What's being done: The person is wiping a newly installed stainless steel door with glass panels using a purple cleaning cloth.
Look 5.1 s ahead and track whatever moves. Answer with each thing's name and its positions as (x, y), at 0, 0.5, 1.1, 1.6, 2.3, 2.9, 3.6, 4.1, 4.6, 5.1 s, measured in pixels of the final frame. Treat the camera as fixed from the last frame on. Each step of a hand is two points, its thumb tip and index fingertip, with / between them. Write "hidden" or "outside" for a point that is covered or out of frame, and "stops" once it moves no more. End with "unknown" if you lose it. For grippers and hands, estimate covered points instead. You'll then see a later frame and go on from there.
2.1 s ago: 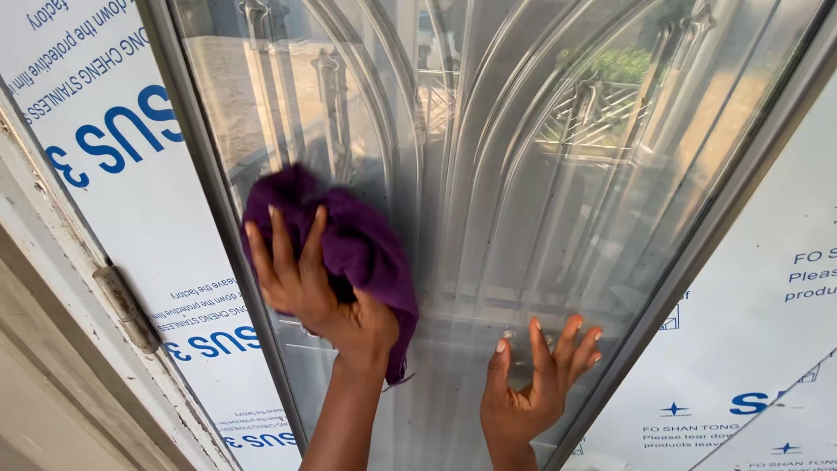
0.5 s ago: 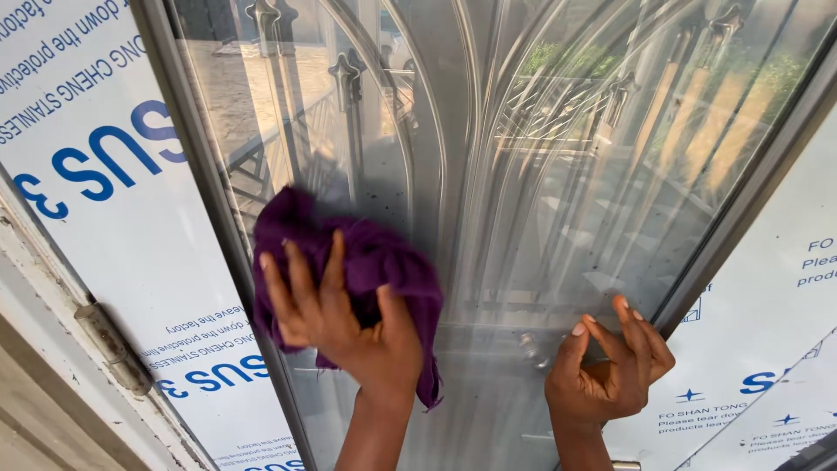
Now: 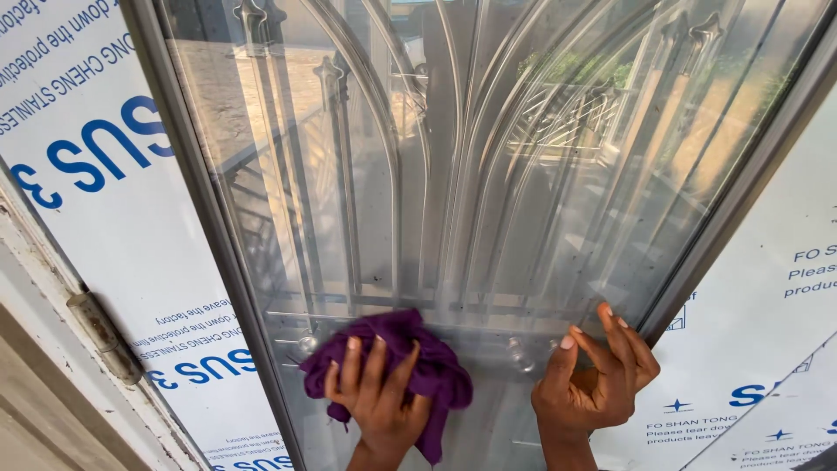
purple cleaning cloth: (388, 369) (471, 319) (355, 185) (353, 359) (437, 319) (524, 284) (479, 322) (587, 351) (378, 368) (504, 357)
left hand: (417, 373)/(412, 347) (528, 339)/(519, 293) (426, 195)/(382, 133) (382, 355)/(374, 335) (470, 341)/(480, 315) (334, 307)/(325, 269) (305, 293)/(319, 265) (303, 293)/(322, 266) (304, 292)/(325, 264) (303, 302)/(321, 269)
right hand: (570, 333)/(570, 332) (572, 333)/(577, 330) (541, 312)/(541, 303) (551, 327)/(539, 308) (502, 363)/(517, 334) (484, 276)/(568, 266) (443, 323)/(520, 314) (578, 351)/(617, 344) (351, 381)/(344, 368) (488, 350)/(532, 345)

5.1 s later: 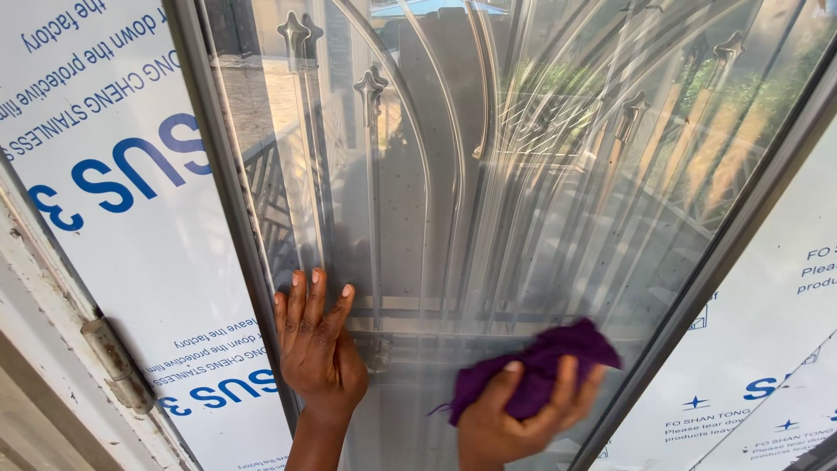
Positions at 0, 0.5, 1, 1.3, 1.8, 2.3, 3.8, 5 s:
purple cleaning cloth: (536, 372) (580, 353) (399, 304) (553, 292) (450, 325) (608, 361) (466, 403) (492, 322)
left hand: (325, 323)/(347, 287) (327, 326)/(349, 291) (335, 326)/(349, 292) (330, 328)/(350, 293) (332, 324)/(354, 287) (275, 381)/(300, 354) (264, 335)/(275, 311) (308, 343)/(317, 313)
right hand: (518, 364)/(566, 359) (572, 352)/(608, 338) (362, 326)/(354, 297) (540, 299)/(560, 269) (426, 340)/(431, 313) (596, 354)/(642, 347) (460, 397)/(480, 392) (474, 322)/(501, 298)

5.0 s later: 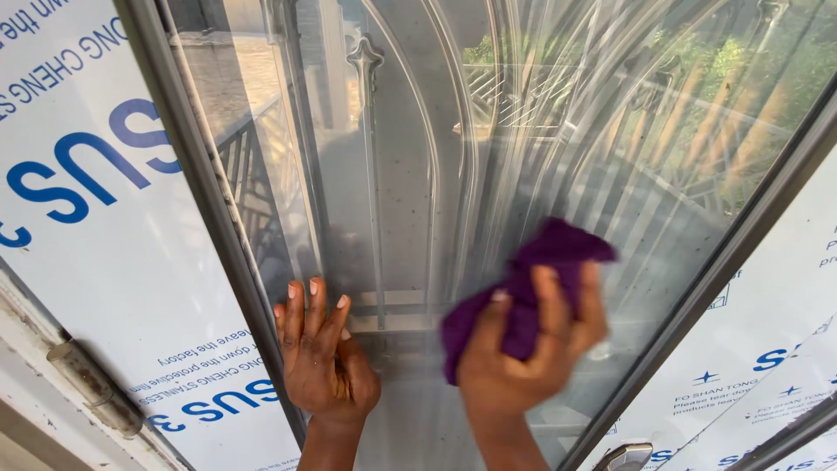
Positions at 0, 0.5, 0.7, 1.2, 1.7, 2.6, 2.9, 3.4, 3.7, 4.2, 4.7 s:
purple cleaning cloth: (526, 296) (684, 256) (661, 307) (658, 305) (421, 437) (398, 451) (539, 356) (507, 414) (647, 289) (559, 441) (581, 300)
left hand: (333, 329)/(340, 297) (328, 341)/(340, 302) (350, 336)/(362, 304) (324, 351)/(338, 311) (307, 384)/(331, 348) (325, 404)/(346, 370) (383, 405)/(405, 371) (402, 376)/(391, 348) (429, 365)/(422, 344) (454, 360)/(464, 333) (387, 391)/(394, 362)
right hand: (505, 297)/(537, 270) (664, 261)/(719, 223) (647, 310)/(692, 287) (636, 302)/(697, 280) (398, 452)/(381, 450) outside/(354, 447) (526, 347)/(563, 333) (490, 414)/(516, 410) (616, 289)/(672, 260) (544, 440)/(573, 436) (548, 302)/(599, 272)

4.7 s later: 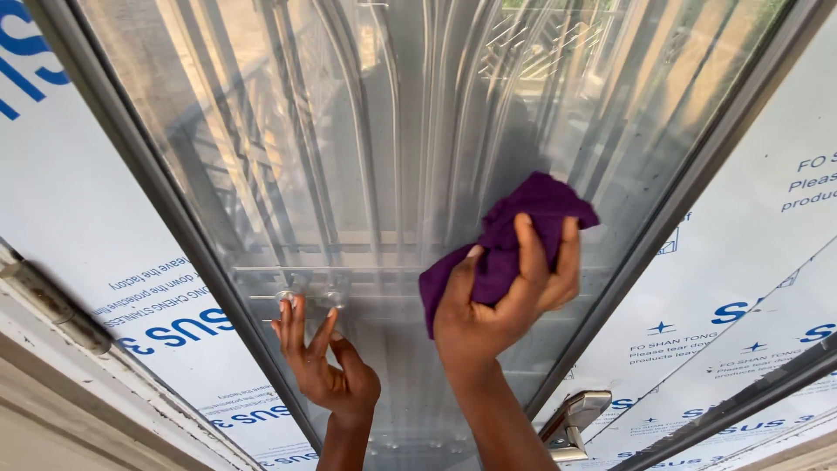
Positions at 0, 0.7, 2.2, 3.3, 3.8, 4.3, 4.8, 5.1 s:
purple cleaning cloth: (507, 249) (399, 325) (426, 275) (470, 355) (414, 404) (417, 435) (439, 404) (421, 383)
left hand: (332, 339)/(335, 311) (284, 361)/(285, 330) (279, 313)/(286, 280) (430, 335)/(432, 314) (381, 320)/(392, 336) (486, 390)/(447, 379) (383, 368)/(394, 402) (362, 351)/(376, 341)
right hand: (480, 252)/(523, 220) (384, 335)/(382, 317) (400, 277)/(441, 242) (484, 342)/(506, 304) (455, 397)/(465, 325) (425, 437)/(417, 404) (479, 358)/(472, 337) (488, 363)/(480, 355)

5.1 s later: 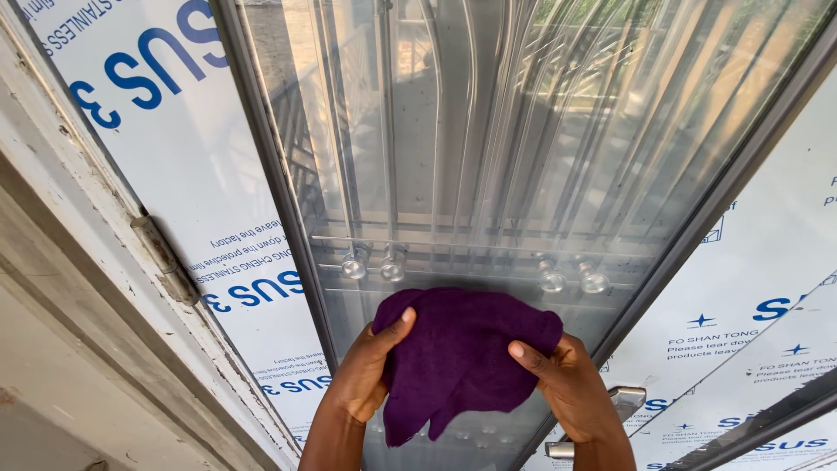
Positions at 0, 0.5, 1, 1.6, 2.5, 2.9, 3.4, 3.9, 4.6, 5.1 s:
purple cleaning cloth: (460, 353) (453, 411) (500, 371) (455, 350) (392, 348) (407, 219) (374, 249) (442, 337) (493, 329) (405, 151)
left hand: (415, 314)/(421, 315) (479, 351)/(429, 394) (405, 320)/(404, 328) (418, 321)/(429, 312) (351, 350)/(359, 329) (471, 241)/(451, 176) (410, 264)/(395, 219) (458, 364)/(486, 330) (510, 359)/(558, 319) (473, 162)/(447, 82)
right hand: (523, 342)/(515, 336) (499, 361)/(467, 360) (564, 346)/(522, 333) (490, 337)/(499, 328) (524, 330)/(532, 309) (591, 307)/(578, 288) (553, 300)/(564, 278) (564, 293)/(586, 272) (608, 299)/(602, 277) (555, 304)/(581, 287)

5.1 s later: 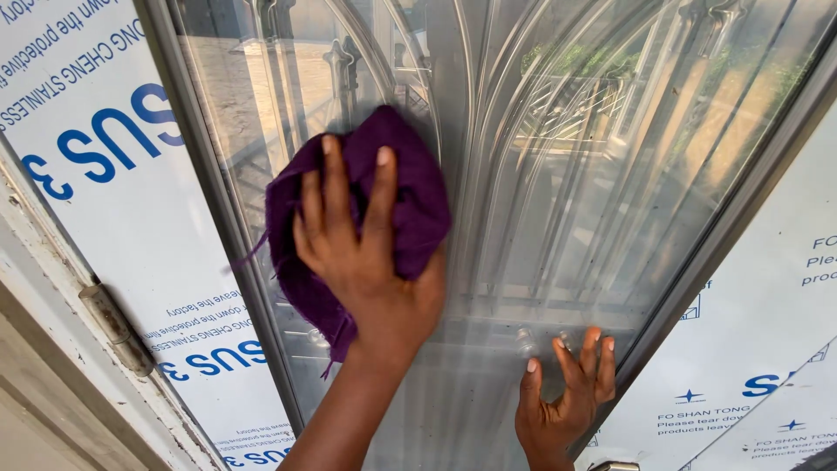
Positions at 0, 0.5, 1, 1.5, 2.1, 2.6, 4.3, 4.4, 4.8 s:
purple cleaning cloth: (358, 222) (427, 418) (459, 257) (397, 410) (498, 372) (313, 231) (500, 296) (508, 287) (557, 271)
left hand: (431, 228)/(395, 156) (438, 441)/(473, 410) (511, 266)/(520, 207) (407, 439)/(432, 400) (524, 406)/(562, 356) (363, 236)/(327, 172) (531, 359)/(533, 271) (529, 374)/(535, 273) (332, 313)/(339, 281)
right hand: (531, 361)/(557, 342) (568, 377)/(550, 355) (572, 365)/(555, 348) (556, 374)/(548, 361) (593, 389)/(587, 371) (559, 381)/(560, 371) unknown

